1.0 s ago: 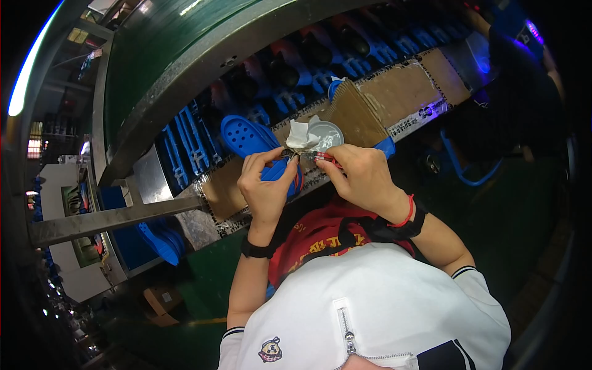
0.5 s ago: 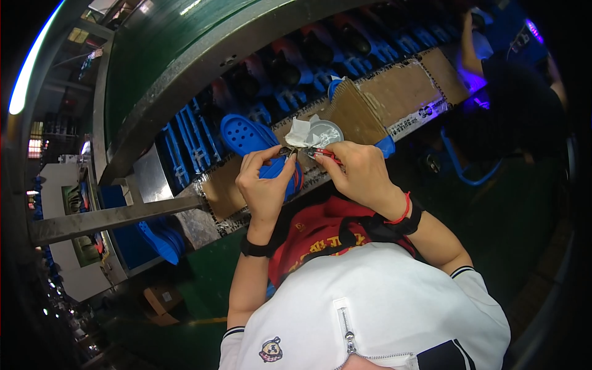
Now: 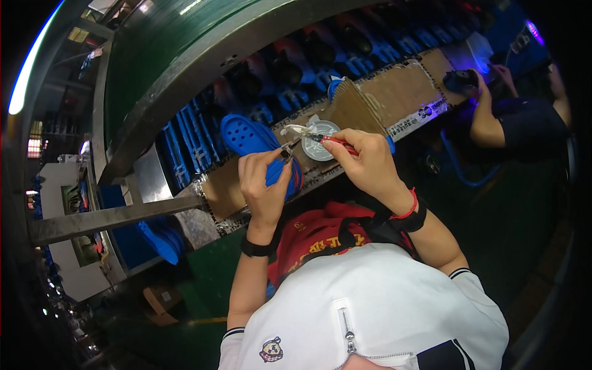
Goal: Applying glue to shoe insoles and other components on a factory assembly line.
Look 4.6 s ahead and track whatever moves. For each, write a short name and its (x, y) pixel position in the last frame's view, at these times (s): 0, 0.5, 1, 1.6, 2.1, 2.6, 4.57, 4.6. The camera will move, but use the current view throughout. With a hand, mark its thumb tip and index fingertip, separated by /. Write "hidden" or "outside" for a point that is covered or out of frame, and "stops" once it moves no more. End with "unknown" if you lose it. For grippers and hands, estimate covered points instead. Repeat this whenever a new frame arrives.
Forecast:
red-handled pliers: (326, 140) (323, 143) (324, 154) (325, 148) (325, 156) (331, 153) (328, 149) (329, 145)
metal clip with white pad: (288, 152) (292, 150) (285, 152) (292, 157) (292, 157) (286, 156) (303, 169) (303, 169)
small white cloth scrap: (297, 129) (298, 139) (298, 138) (297, 144) (300, 143) (303, 149) (304, 139) (304, 137)
left hand: (284, 162)/(277, 151) (289, 168)/(290, 157) (287, 171)/(289, 165) (288, 176)/(290, 172) (288, 176)/(290, 172) (284, 175)/(282, 168) (284, 170)/(291, 167) (284, 170)/(291, 167)
right hand: (329, 144)/(333, 144) (323, 151)/(331, 149) (326, 158)/(338, 160) (330, 155)/(338, 154) (329, 160)/(338, 160) (335, 160)/(340, 157) (331, 155)/(336, 151) (332, 153)/(337, 150)

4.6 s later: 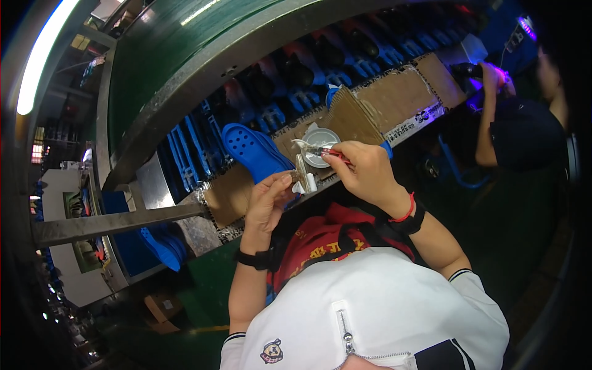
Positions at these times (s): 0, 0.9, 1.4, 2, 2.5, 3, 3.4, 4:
red-handled pliers: (327, 152) (326, 161) (389, 109) (413, 96) hidden (455, 18) (409, 73) (345, 143)
metal clip with white pad: (302, 176) (302, 169) (292, 169) (284, 177) (290, 173) (278, 178) (268, 187) (274, 193)
small white cloth scrap: (302, 145) (302, 147) (363, 103) (394, 87) hidden hidden hidden hidden
left hand: (284, 178)/(290, 174) (287, 172)/(289, 169) (278, 174)/(280, 168) (271, 183)/(274, 178) (276, 178)/(280, 176) (264, 186)/(266, 180) (256, 196)/(259, 190) (261, 202)/(263, 196)
right hand: (329, 160)/(334, 156) (330, 167)/(338, 164) (395, 115)/(395, 114) (417, 99)/(417, 102) unknown

